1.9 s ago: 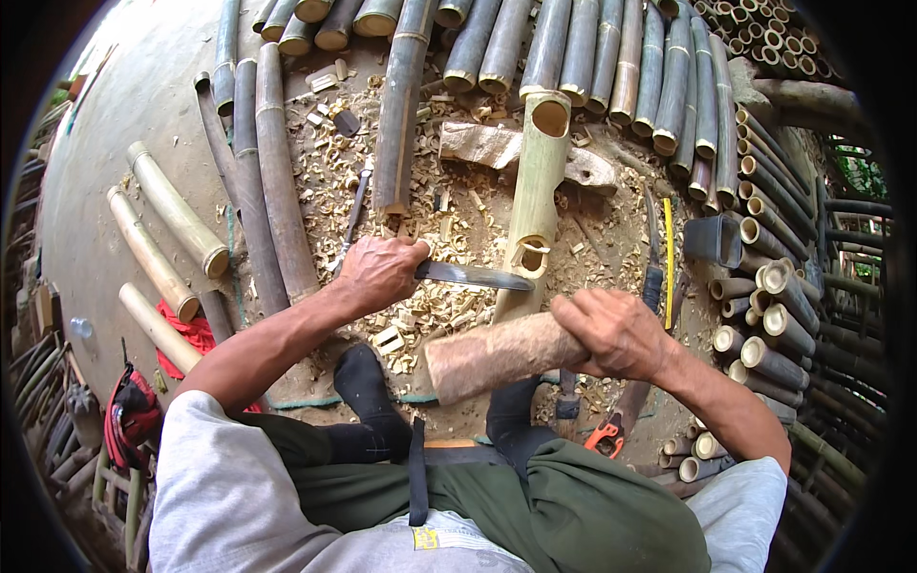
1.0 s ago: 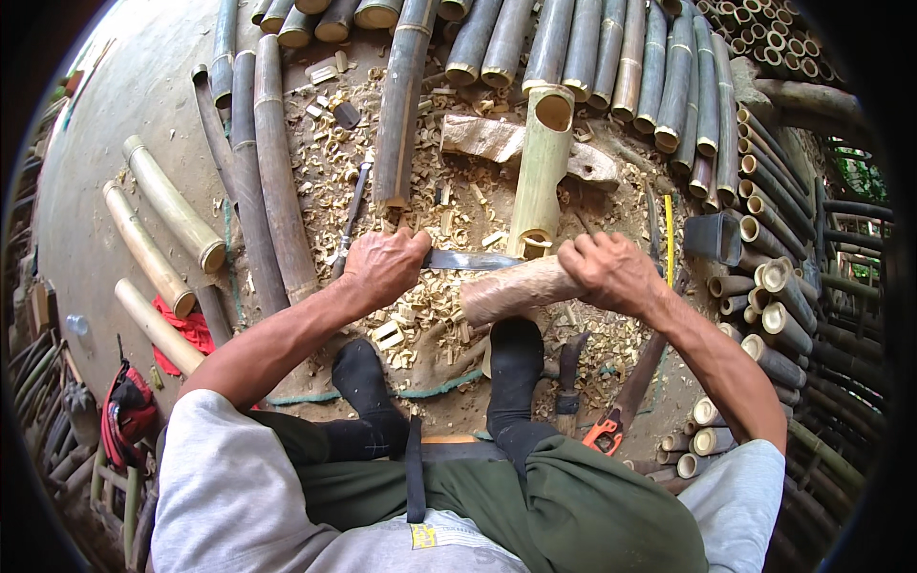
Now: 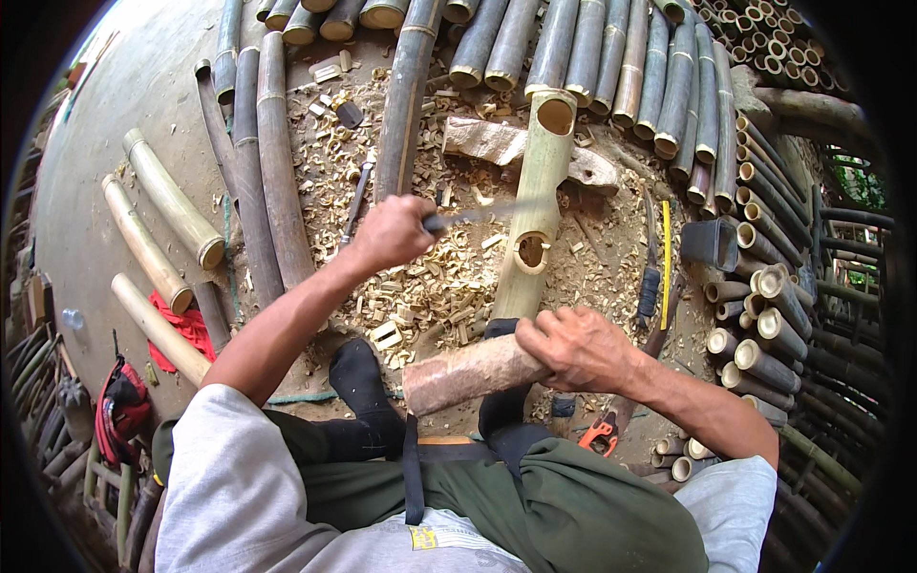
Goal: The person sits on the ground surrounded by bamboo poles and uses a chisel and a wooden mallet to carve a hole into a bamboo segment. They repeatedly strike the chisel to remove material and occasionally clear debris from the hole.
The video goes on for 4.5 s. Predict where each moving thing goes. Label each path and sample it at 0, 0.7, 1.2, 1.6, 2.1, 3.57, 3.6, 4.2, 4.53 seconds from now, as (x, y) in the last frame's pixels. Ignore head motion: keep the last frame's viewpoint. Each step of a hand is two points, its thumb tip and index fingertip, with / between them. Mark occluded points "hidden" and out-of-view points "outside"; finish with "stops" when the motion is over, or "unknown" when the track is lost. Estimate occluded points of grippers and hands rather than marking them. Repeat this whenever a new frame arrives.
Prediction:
long straight knife with black handle: (456, 218) (464, 270) (463, 264) (462, 251) (491, 219) (490, 227) (492, 227) (476, 272) (471, 218)
wooden log mallet: (490, 367) (537, 340) (542, 292) (561, 261) (644, 240) (650, 261) (624, 270) (649, 272) (626, 266)
left hand: (437, 227)/(427, 234) (438, 257)/(430, 259) (435, 253)/(429, 254) (457, 258)/(452, 249) (490, 231)/(449, 226) (487, 240)/(433, 229) (489, 240)/(434, 229) (472, 268)/(437, 253) (463, 226)/(421, 218)
right hand: (548, 363)/(533, 327) (587, 309)/(584, 286) (587, 299)/(585, 278) (608, 284)/(616, 247) (632, 291)/(659, 244) (618, 313)/(641, 279) (615, 320)/(637, 283) (641, 309)/(637, 282) (613, 303)/(629, 268)

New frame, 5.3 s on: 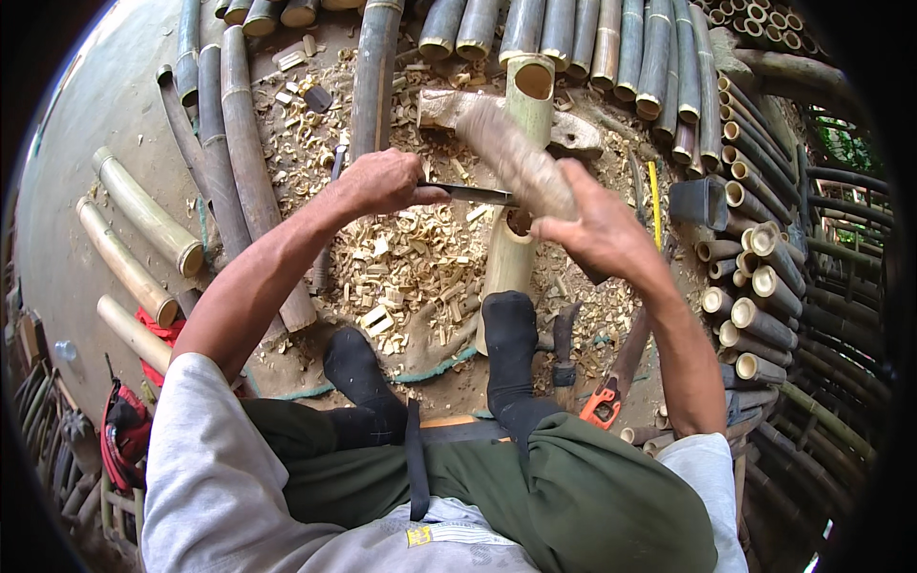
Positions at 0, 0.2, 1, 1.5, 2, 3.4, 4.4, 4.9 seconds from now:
long straight knife with black handle: (450, 191) (454, 191) (452, 250) (431, 238) (436, 235) (451, 190) (449, 241) (463, 235)
wooden log mallet: (533, 175) (550, 146) (577, 161) (529, 262) (513, 310) (559, 188) (541, 181) (552, 271)
left hand: (446, 201)/(401, 199) (446, 201)/(398, 197) (432, 259)/(416, 238) (402, 234)/(392, 238) (400, 228)/(396, 228) (443, 201)/(400, 196) (433, 242)/(403, 226) (438, 227)/(429, 223)
right hand: (543, 229)/(561, 187) (531, 203)/(560, 155) (566, 220)/(586, 162) (568, 263)/(556, 230) (557, 267)/(548, 245) (555, 238)/(583, 176) (545, 233)/(559, 167) (594, 277)/(584, 233)

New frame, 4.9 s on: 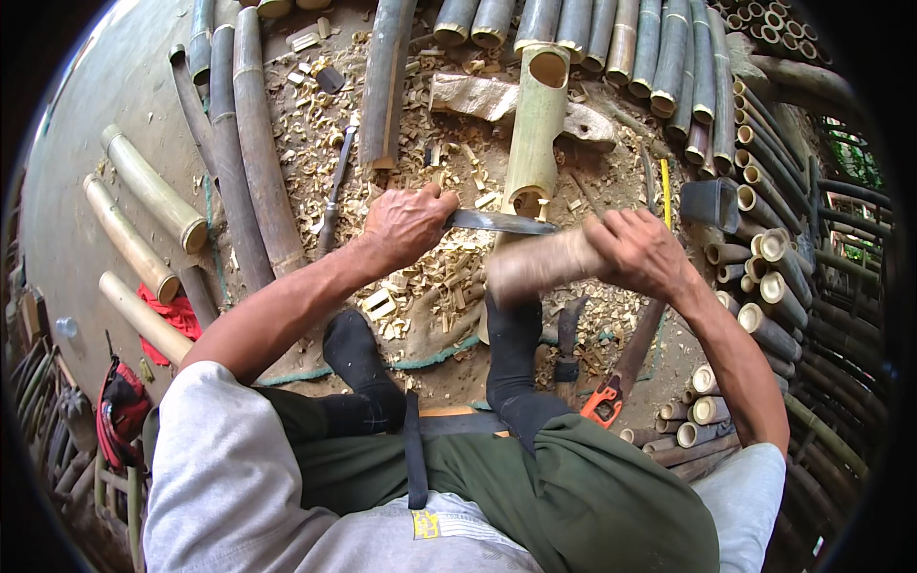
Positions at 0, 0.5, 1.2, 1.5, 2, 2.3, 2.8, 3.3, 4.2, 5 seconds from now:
long straight knife with black handle: (470, 219) (442, 189) (490, 188) (491, 188) (481, 201) (475, 216) (473, 218) (489, 163) (438, 211) (316, 135)
wooden log mallet: (559, 259) (536, 290) (622, 237) (618, 231) (642, 214) (609, 284) (616, 283) (655, 211) (529, 270) (617, 343)
left hand: (445, 210)/(436, 206) (453, 198)/(449, 202) (488, 194)/(447, 189) (488, 200)/(442, 189) (469, 211)/(446, 197) (459, 218)/(474, 187) (450, 214)/(467, 189) (472, 176)/(446, 182) (420, 218)/(433, 183) (384, 146)/(357, 111)
right hand: (602, 268)/(593, 221) (586, 292)/(581, 254) (620, 278)/(639, 229) (619, 264)/(641, 225) (632, 262)/(652, 212) (636, 297)/(642, 247) (646, 285)/(642, 251) (635, 258)/(663, 214) (577, 265)/(565, 215) (595, 360)/(622, 344)

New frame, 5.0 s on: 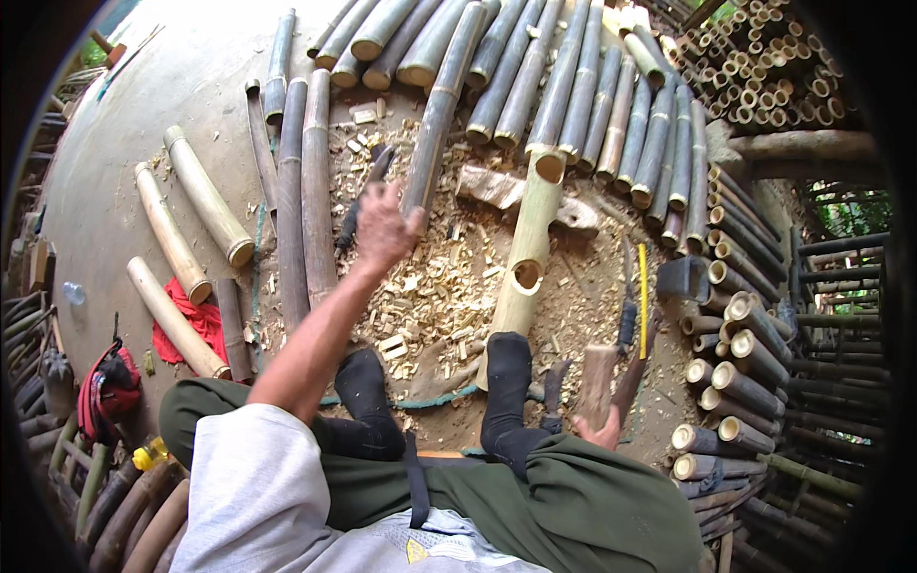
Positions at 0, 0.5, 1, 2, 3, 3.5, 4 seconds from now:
wooden log mallet: (596, 390) (532, 387) (467, 382) stops
curved carving knife with wrapped handle: (552, 401) hidden hidden (725, 328) (607, 334) (568, 367) (570, 238)
left hand: (420, 216)/(403, 183) (534, 314)/(514, 292) (473, 259)/(471, 264) (388, 280)/(389, 276) (594, 219)/(597, 210) (561, 370)/(600, 344) (583, 276)/(566, 214)
right hand: (578, 416)/(604, 405) (601, 436)/(615, 427) (614, 444)/(621, 435) (725, 323)/(712, 319) (600, 323)/(592, 310) (549, 392)/(570, 353) (559, 278)/(559, 267)

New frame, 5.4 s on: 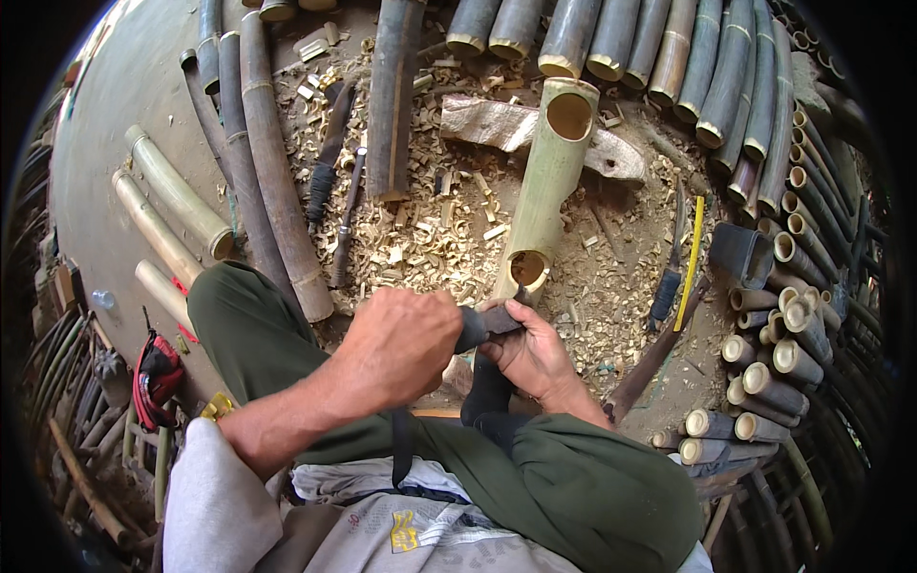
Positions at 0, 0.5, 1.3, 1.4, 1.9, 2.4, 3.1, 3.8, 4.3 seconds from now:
curved carving knife with wrapped handle: (473, 327) (474, 329) (455, 325) (455, 313) (459, 311) (460, 323) (459, 324) (455, 291) (551, 333)
left hand: (430, 346)/(427, 322) (421, 347)/(425, 325) (450, 375)/(438, 351) (433, 359)/(419, 331) (439, 358)/(424, 335) (434, 357)/(423, 332) (425, 354)/(414, 336) (417, 313)/(414, 293) (525, 410)/(536, 385)
right hand: (516, 301)/(488, 305) (511, 303)/(483, 312) (487, 284)/(474, 295) (500, 276)/(480, 283) (494, 277)/(479, 282) (495, 281)/(482, 286) (506, 302)/(485, 309) (509, 268)/(485, 272) (530, 339)/(526, 329)

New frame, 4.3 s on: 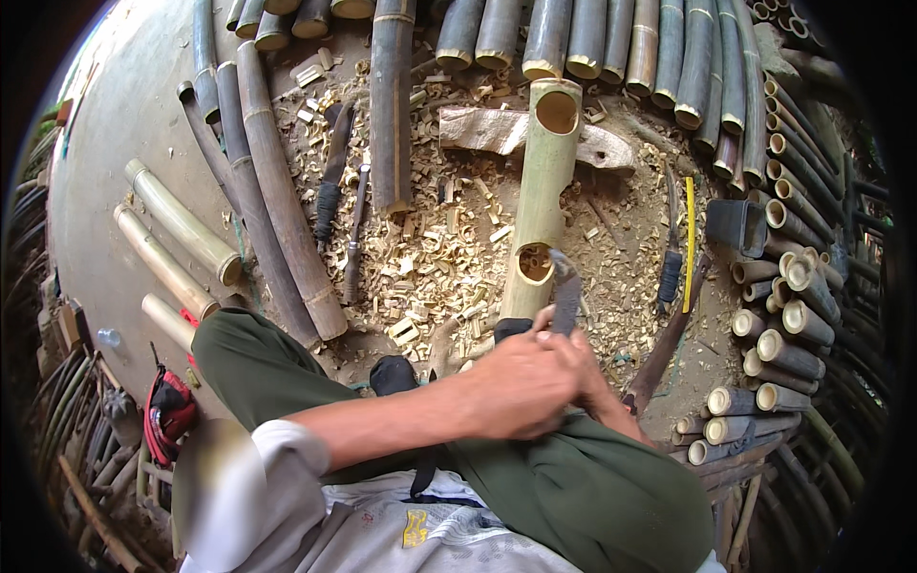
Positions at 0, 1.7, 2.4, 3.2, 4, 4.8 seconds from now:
curved carving knife with wrapped handle: (563, 324) (585, 294) (574, 313) (533, 340) (524, 354) (527, 286)
left hand: (547, 402)/(556, 375) (623, 307)/(633, 220) (593, 345)/(627, 274) (520, 379)/(516, 300) (517, 400)/(492, 384) (479, 313)/(476, 298)
right hand: (543, 335)/(537, 326) (614, 305)/(606, 280) (575, 338)/(571, 308) (554, 302)/(528, 303) (538, 302)/(525, 323) (539, 267)/(515, 268)

